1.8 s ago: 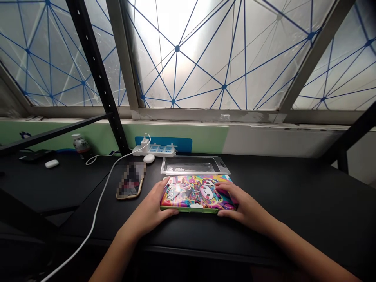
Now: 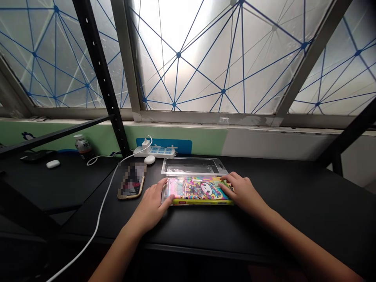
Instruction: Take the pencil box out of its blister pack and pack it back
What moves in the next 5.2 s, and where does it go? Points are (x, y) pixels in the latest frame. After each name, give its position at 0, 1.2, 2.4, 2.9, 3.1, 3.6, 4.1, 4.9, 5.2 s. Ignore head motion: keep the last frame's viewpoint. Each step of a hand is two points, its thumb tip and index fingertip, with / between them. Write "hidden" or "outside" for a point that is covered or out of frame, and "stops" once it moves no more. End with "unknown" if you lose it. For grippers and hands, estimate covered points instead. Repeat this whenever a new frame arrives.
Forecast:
colorful cartoon pencil box: (199, 191) (195, 191) (198, 190) (195, 161) (194, 164) (194, 165) (193, 167) (187, 166) (186, 167)
clear plastic blister tray: (194, 166) (194, 166) (194, 166) (194, 166) (194, 166) (194, 166) (194, 166) (191, 158) (188, 159)
printed cardboard backing card: (200, 192) (200, 192) (200, 192) (200, 192) (200, 192) (200, 192) (200, 192) (203, 193) (204, 200)
left hand: (172, 195)/(168, 182) (168, 192)/(169, 181) (174, 202)/(169, 175) (180, 163)/(175, 152) (177, 168)/(173, 157) (177, 169)/(173, 159) (195, 169)/(190, 163) (192, 166)/(186, 159) (191, 167)/(185, 159)
right hand: (220, 183)/(220, 181) (216, 207)/(213, 204) (229, 202)/(225, 183) (216, 168)/(215, 157) (215, 172)/(214, 161) (214, 171)/(213, 161) (213, 171)/(210, 164) (201, 213)/(192, 188) (200, 194)/(200, 187)

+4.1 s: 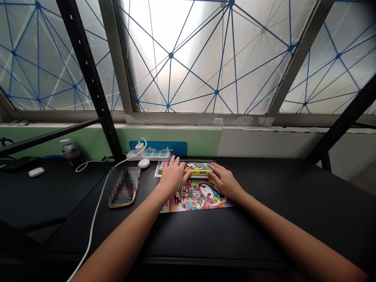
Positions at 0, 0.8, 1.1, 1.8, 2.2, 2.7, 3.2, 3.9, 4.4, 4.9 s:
colorful cartoon pencil box: (189, 169) (183, 168) (182, 169) (182, 174) (184, 177) (185, 178) (185, 178) (191, 181) (202, 185) (181, 184)
clear plastic blister tray: (189, 174) (186, 162) (183, 163) (184, 167) (187, 170) (190, 171) (190, 171) (196, 171) (198, 171) (178, 174)
printed cardboard backing card: (199, 197) (200, 197) (202, 204) (231, 190) (243, 186) (248, 184) (255, 183) (243, 190) (242, 190) (225, 188)
left hand: (191, 172)/(186, 165) (188, 169)/(182, 162) (187, 169)/(181, 162) (186, 173)/(185, 167) (189, 175)/(187, 173) (189, 176)/(188, 174) (189, 176)/(188, 173) (198, 176)/(199, 174) (182, 158)/(184, 162) (174, 154)/(183, 160)
right hand: (210, 173)/(206, 165) (198, 219)/(189, 192) (197, 198)/(197, 190) (220, 173)/(228, 180) (218, 171)/(220, 174) (222, 171)/(225, 174) (226, 170)/(230, 171) (213, 173)/(218, 176) (223, 180)/(224, 179) (200, 183)/(202, 174)

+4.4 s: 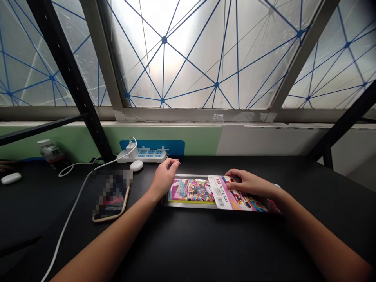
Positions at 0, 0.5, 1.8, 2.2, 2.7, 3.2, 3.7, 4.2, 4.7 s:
colorful cartoon pencil box: (201, 190) (178, 190) (201, 172) (194, 187) (194, 185) (203, 181) (201, 185) hidden hidden
clear plastic blister tray: (201, 193) (176, 196) (201, 174) (194, 189) (195, 187) (204, 182) hidden hidden hidden
printed cardboard backing card: (246, 195) (227, 193) (202, 181) (196, 199) (196, 193) (205, 170) (205, 180) (195, 181) (196, 182)
left hand: (179, 161)/(181, 165) (168, 156)/(179, 162) (191, 177)/(187, 176) (198, 191)/(192, 183) (196, 197)/(193, 174) (201, 198)/(204, 170) (198, 189)/(199, 183) (197, 198)/(192, 175) (193, 202)/(189, 172)
right hand: (225, 184)/(225, 181) (199, 189)/(201, 176) (211, 177)/(216, 176) (206, 199)/(195, 187) (200, 200)/(196, 174) (204, 184)/(208, 165) (203, 190)/(204, 188) (199, 200)/(187, 190) (195, 215)/(185, 185)

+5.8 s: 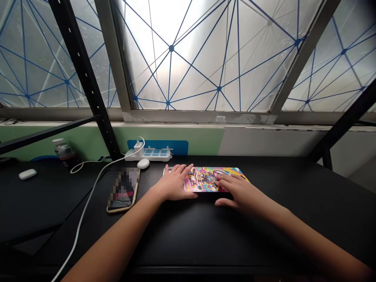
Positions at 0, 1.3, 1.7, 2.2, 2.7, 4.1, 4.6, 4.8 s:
colorful cartoon pencil box: hidden (190, 176) (182, 170) (189, 171) stops
clear plastic blister tray: hidden (191, 178) (183, 172) (192, 172) (193, 171) (191, 171) (188, 174) (189, 173)
printed cardboard backing card: (207, 179) (257, 184) (254, 183) (197, 202) (196, 199) (198, 196) stops
left hand: (198, 198)/(193, 165) (188, 179)/(183, 167) (182, 173)/(177, 162) (187, 174)/(183, 164) (188, 175)/(182, 164) (185, 181)/(181, 164) (186, 175)/(181, 166) (185, 175)/(181, 166)
right hand: (215, 205)/(211, 184) (235, 186)/(223, 178) (236, 186)/(220, 176) (171, 224)/(165, 209) (171, 220)/(167, 204) (172, 212)/(171, 201) (196, 170)/(196, 169) (198, 171)/(197, 165)

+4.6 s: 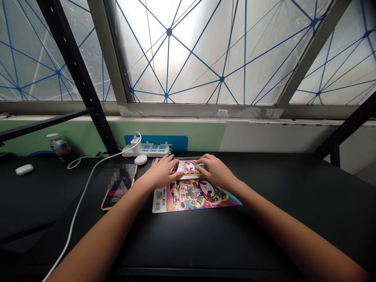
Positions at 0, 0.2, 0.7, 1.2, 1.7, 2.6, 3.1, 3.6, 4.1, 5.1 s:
colorful cartoon pencil box: (186, 168) (186, 167) (185, 168) (192, 166) (193, 199) (196, 204) (193, 194) (196, 199) (197, 194) (190, 192)
left hand: (184, 173)/(180, 162) (184, 172)/(180, 163) (182, 169)/(179, 157) (176, 173)/(178, 163) (172, 214)/(168, 188) (171, 220)/(152, 178) (162, 199)/(157, 191) (168, 207)/(163, 198) unknown
right hand: (196, 167)/(195, 166) (197, 168)/(197, 162) (197, 173)/(198, 161) (213, 170)/(208, 162) (216, 214)/(210, 200) (227, 177)/(229, 190) (231, 204)/(215, 185) (223, 187)/(221, 192) (224, 186)/(223, 181) (193, 182)/(193, 183)

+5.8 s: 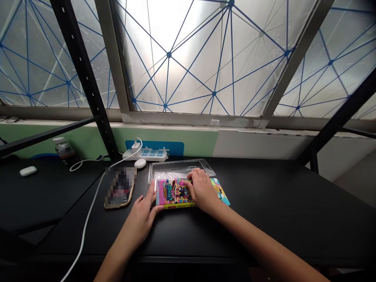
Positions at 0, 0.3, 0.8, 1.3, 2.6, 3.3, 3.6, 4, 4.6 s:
colorful cartoon pencil box: (185, 193) (187, 194) (189, 198) (189, 193) (181, 170) (170, 167) (170, 168) (170, 168) (173, 176)
clear plastic blister tray: (180, 170) (180, 170) (180, 170) (180, 170) (180, 170) (173, 168) (172, 169) (172, 169) (174, 178)
printed cardboard backing card: (217, 192) (217, 192) (217, 192) (217, 192) (217, 192) (190, 191) (195, 197) (195, 204) (225, 187)
left hand: (159, 202)/(156, 180) (152, 193)/(161, 187) (161, 202)/(157, 186) (153, 197)/(153, 184) (175, 178)/(170, 168) (179, 169)/(177, 162) (179, 169)/(177, 162) (179, 170)/(177, 163) (185, 177)/(183, 174)
right hand: (187, 181)/(188, 181) (191, 191)/(191, 188) (225, 230)/(217, 183) (218, 200)/(216, 184) (200, 179)/(197, 169) (190, 211)/(181, 184) (190, 194)/(188, 185) (191, 187)/(196, 187) (215, 172)/(219, 177)

